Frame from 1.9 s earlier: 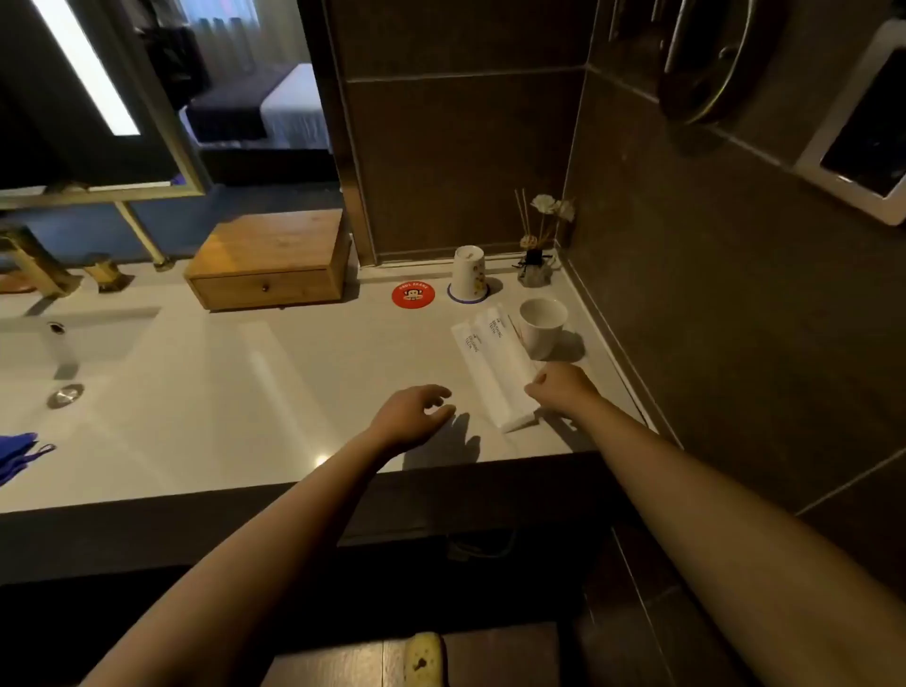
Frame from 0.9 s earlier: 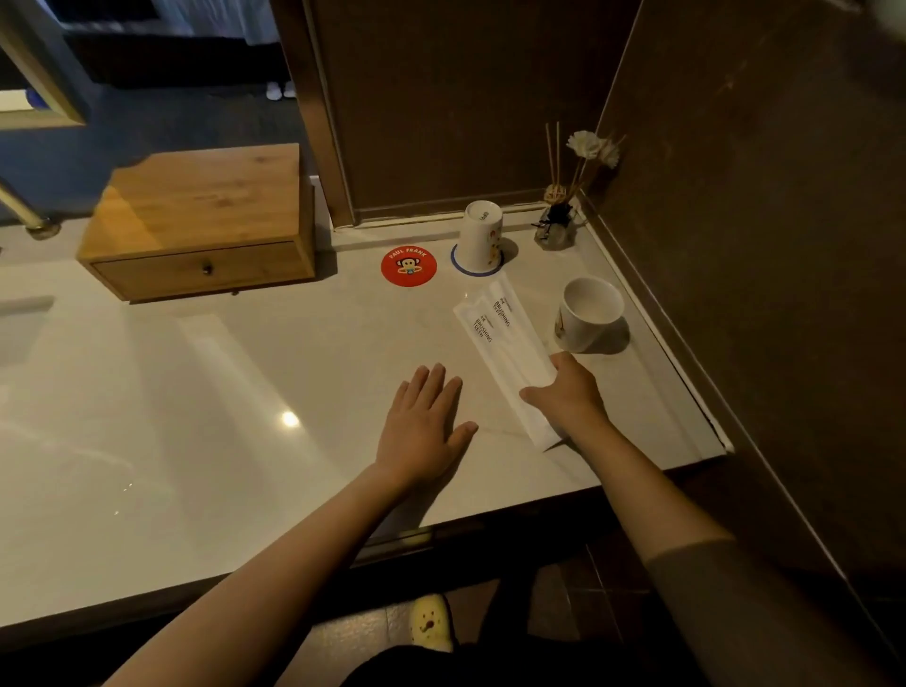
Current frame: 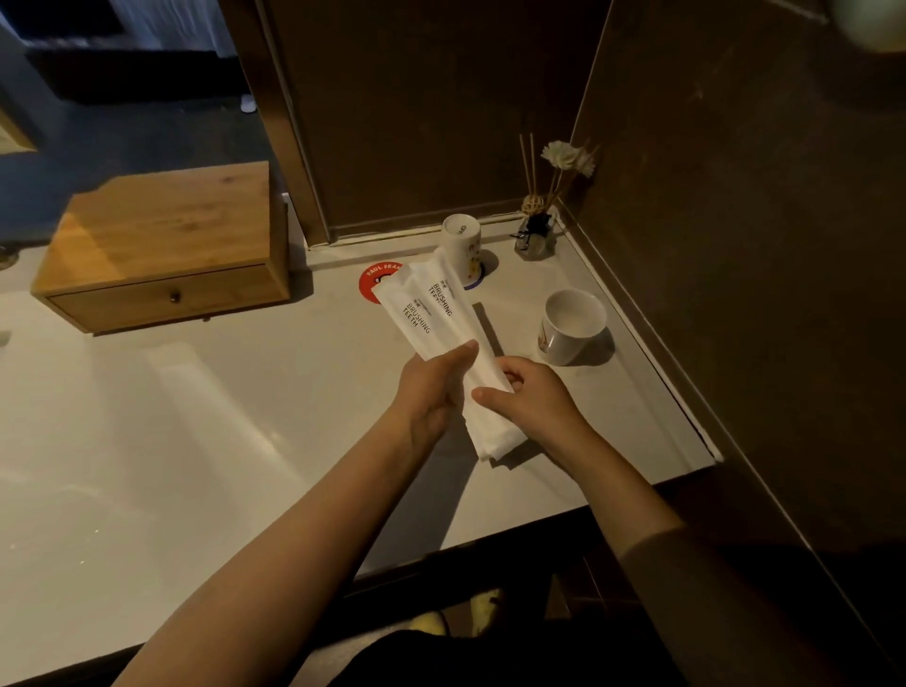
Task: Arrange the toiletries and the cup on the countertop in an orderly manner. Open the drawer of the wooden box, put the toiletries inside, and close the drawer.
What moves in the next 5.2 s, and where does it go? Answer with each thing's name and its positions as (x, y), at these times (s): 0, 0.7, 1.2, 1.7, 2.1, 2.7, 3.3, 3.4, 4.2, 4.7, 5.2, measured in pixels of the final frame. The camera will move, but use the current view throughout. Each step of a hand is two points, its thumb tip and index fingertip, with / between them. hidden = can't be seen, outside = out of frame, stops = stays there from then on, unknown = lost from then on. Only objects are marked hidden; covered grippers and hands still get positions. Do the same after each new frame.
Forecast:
white toothbrush packet: (464, 340) (470, 335) (465, 315) (401, 287) (365, 299) (357, 302) (357, 300) (359, 299) (338, 332) (223, 395) (96, 430)
white toothbrush packet: (447, 363) (453, 354) (452, 338) (397, 319) (365, 327) (361, 329) (361, 327) (366, 327) (340, 358) (223, 420) (95, 463)
white cup: (571, 326) (571, 325) (510, 293) (438, 263) (407, 242) (387, 266) stops
left hand: (477, 351)/(462, 333) (474, 338)/(450, 329) (473, 319)/(443, 306) (413, 292)/(394, 290) (373, 302)/(347, 302) (363, 302)/(334, 314) (363, 303)/(340, 309) (367, 303)/(342, 308) (337, 336)/(323, 332) (226, 392)/(215, 383) (106, 426)/(97, 414)
right hand: (468, 388)/(485, 364) (535, 345)/(590, 317) (504, 316)/(518, 281) (441, 260)/(452, 241) (403, 259)/(408, 204) (381, 275)/(367, 224) (375, 271)/(391, 232) (375, 271)/(392, 232) (383, 278)/(401, 248) (272, 306)/(275, 298) (170, 297)/(154, 314)

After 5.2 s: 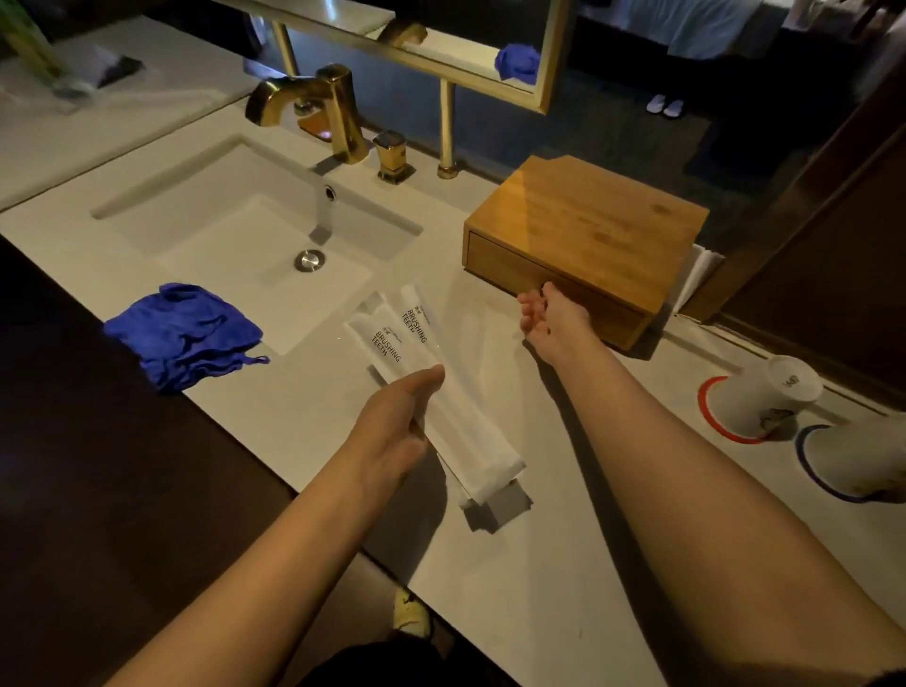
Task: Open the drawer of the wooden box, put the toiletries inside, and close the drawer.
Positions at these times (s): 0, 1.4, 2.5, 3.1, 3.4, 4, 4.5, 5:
white toothbrush packet: (447, 380) (445, 240) (469, 212) (471, 212) (471, 212) (471, 214) (458, 199) (478, 203)
white toothbrush packet: (429, 402) (428, 244) (456, 204) (458, 206) (460, 206) (458, 206) (422, 190) (435, 219)
wooden drawer with knob: (549, 290) (551, 299) (536, 310) (535, 312) (521, 326) (505, 349) (505, 348) (503, 358)
left hand: (450, 376)/(450, 360) (455, 242)/(450, 227) (484, 205)/(471, 189) (486, 209)/(471, 190) (484, 208)/(473, 190) (484, 207)/(468, 191) (449, 189)/(433, 177) (469, 206)/(469, 195)
right hand: (543, 289)/(524, 296) (531, 300)/(519, 302) (515, 321)/(501, 327) (538, 317)/(543, 325) (513, 352)/(519, 361) (486, 394)/(490, 403) (474, 400)/(485, 403) (498, 208)/(495, 207)

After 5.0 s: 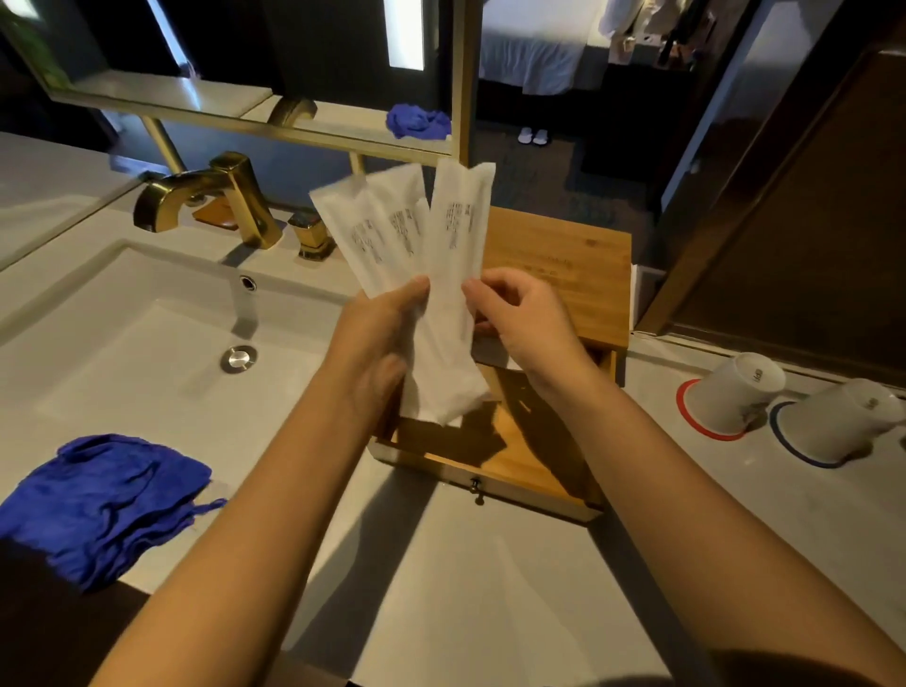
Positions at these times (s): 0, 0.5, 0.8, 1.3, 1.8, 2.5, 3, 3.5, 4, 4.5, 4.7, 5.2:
white toothbrush packet: (454, 283) (524, 335) (501, 383) (503, 380) stops
white toothbrush packet: (415, 283) (368, 310) (361, 317) (378, 310) (388, 306) (434, 334) (495, 378) (498, 413) stops
white toothbrush packet: (399, 302) (354, 337) (345, 350) (363, 348) (370, 346) (413, 369) (356, 393) (369, 406) (389, 398) (425, 381) (431, 373) (497, 370)
left hand: (434, 282)/(427, 269) (381, 318)/(372, 304) (367, 326)/(357, 313) (385, 324)/(371, 310) (391, 320)/(372, 306) (430, 341)/(419, 323) (353, 352)/(341, 349) (370, 374)/(352, 365) (390, 371)/(376, 362) (413, 362)/(410, 351) (423, 355)/(420, 340) (388, 372)/(382, 345)
right hand: (468, 280)/(460, 277) (524, 311)/(514, 308) (509, 360)/(502, 367) (502, 356)/(487, 357) (505, 361)/(498, 354) (446, 356)/(439, 352) (514, 369)/(498, 359) (516, 398)/(503, 393) (511, 395)/(508, 390) (478, 370)/(465, 379) (461, 378)/(453, 370) (516, 357)/(503, 337)

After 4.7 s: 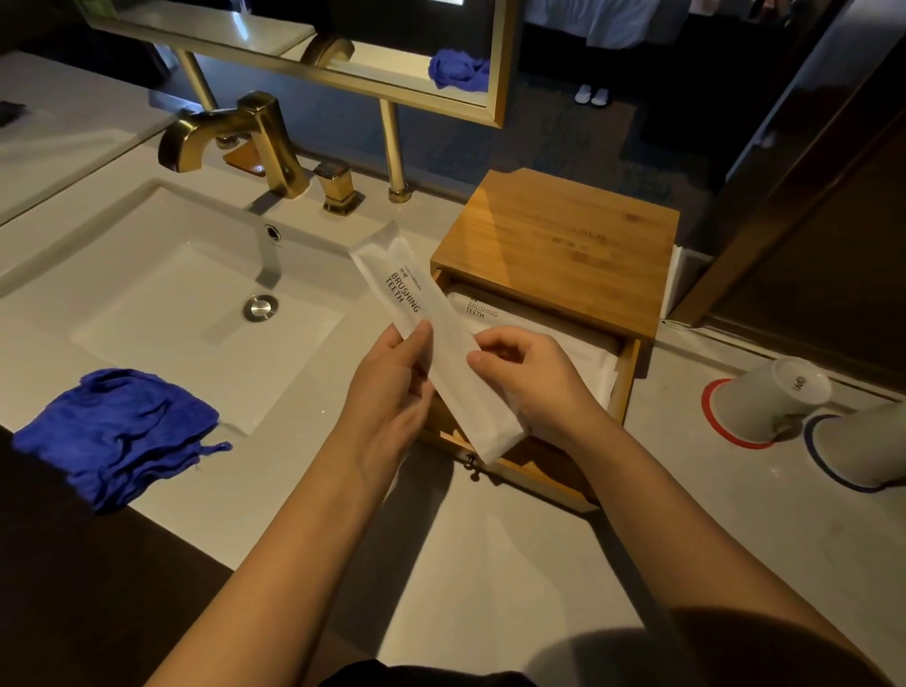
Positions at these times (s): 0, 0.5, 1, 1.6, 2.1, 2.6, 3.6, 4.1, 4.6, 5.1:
white toothbrush packet: (436, 344) (507, 348) (494, 431) (490, 427) (491, 426) (504, 402) stops
wooden drawer with knob: (504, 399) (504, 399) (504, 399) (504, 399) (504, 399) (504, 399) (510, 387) (508, 388) (510, 377) (531, 346)
left hand: (429, 325)/(429, 309) (393, 338)/(390, 310) (396, 341)/(418, 325) (395, 344)/(416, 321) (394, 345)/(415, 325) (394, 342)/(415, 326) (410, 321)/(419, 304) (503, 263)/(501, 228) stops
right hand: (466, 353)/(459, 343) (529, 337)/(518, 314) (514, 414)/(493, 401) (513, 417)/(500, 407) (517, 408)/(512, 410) (498, 437)/(474, 438) (471, 434)/(458, 431) (472, 431)/(456, 430) (474, 413)/(459, 409) (510, 354)/(489, 362)

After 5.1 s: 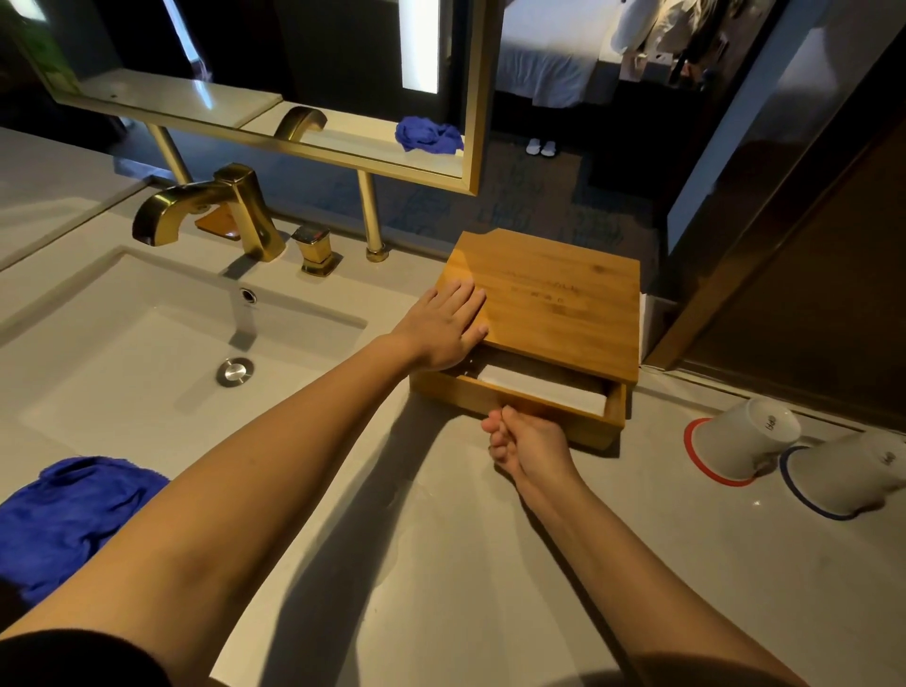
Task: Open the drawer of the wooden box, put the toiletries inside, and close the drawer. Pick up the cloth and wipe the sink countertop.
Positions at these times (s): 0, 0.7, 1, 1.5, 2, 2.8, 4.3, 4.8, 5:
wooden drawer with knob: (521, 399) (533, 375) (522, 367) stops
blue cloth: (65, 518) (65, 518) (65, 518) (65, 518) (67, 531) (164, 520) (436, 403) (414, 387) (369, 397)
left hand: (486, 322)/(482, 284) (485, 320)/(482, 282) (486, 322)/(481, 286) (270, 454)/(272, 423) (76, 558)/(19, 521) (124, 528)/(125, 509) (227, 552)/(178, 534) stops
right hand: (502, 411)/(483, 421) (514, 369)/(497, 380) (512, 370)/(498, 385) (320, 439)/(331, 447) (101, 564)/(91, 498) (164, 530)/(148, 502) (435, 430)/(418, 396) (386, 400)/(393, 363) (336, 419)/(343, 376)

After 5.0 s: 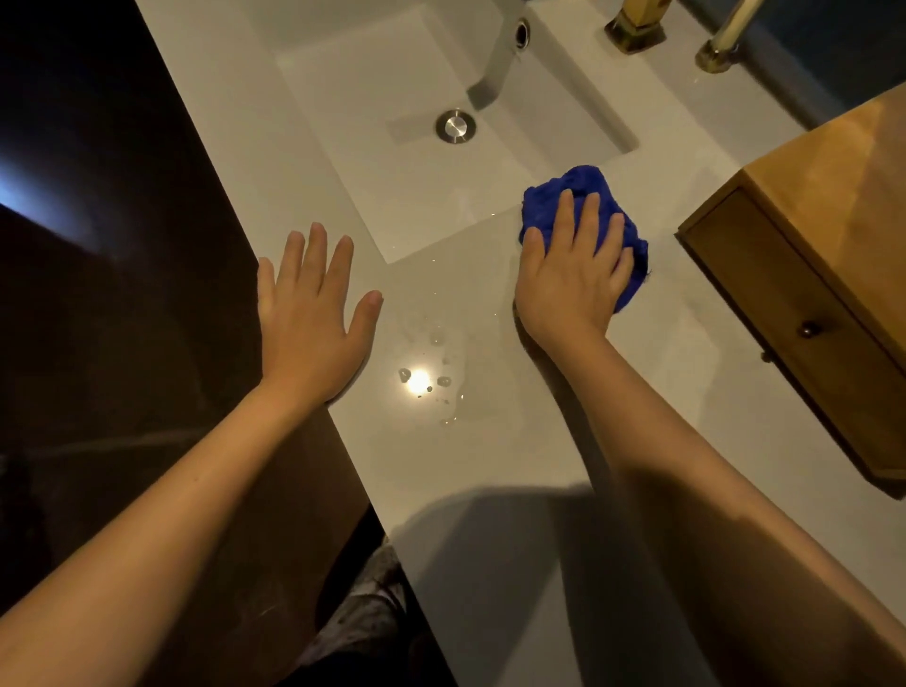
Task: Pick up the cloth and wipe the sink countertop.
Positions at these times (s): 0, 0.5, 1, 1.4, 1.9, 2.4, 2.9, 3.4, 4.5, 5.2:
blue cloth: (583, 235) (471, 265) (507, 277) (609, 294) (608, 370) (552, 342) (511, 315) (427, 295) (529, 393) (435, 399)
left hand: (375, 287)/(342, 235) (373, 288)/(340, 236) (374, 287)/(341, 236) (372, 290)/(339, 237) (372, 293)/(339, 241) (369, 293)/(341, 240) (329, 273)/(307, 215) (331, 273)/(308, 212) (330, 271)/(310, 215) (305, 236)/(310, 199)
right hand: (536, 233)/(574, 190) (444, 298)/(439, 251) (491, 303)/(463, 258) (583, 309)/(576, 261) (584, 345)/(635, 323) (530, 310)/(591, 301) (486, 287)/(537, 257) (387, 293)/(419, 244) (506, 422)/(494, 363) (402, 371)/(473, 351)

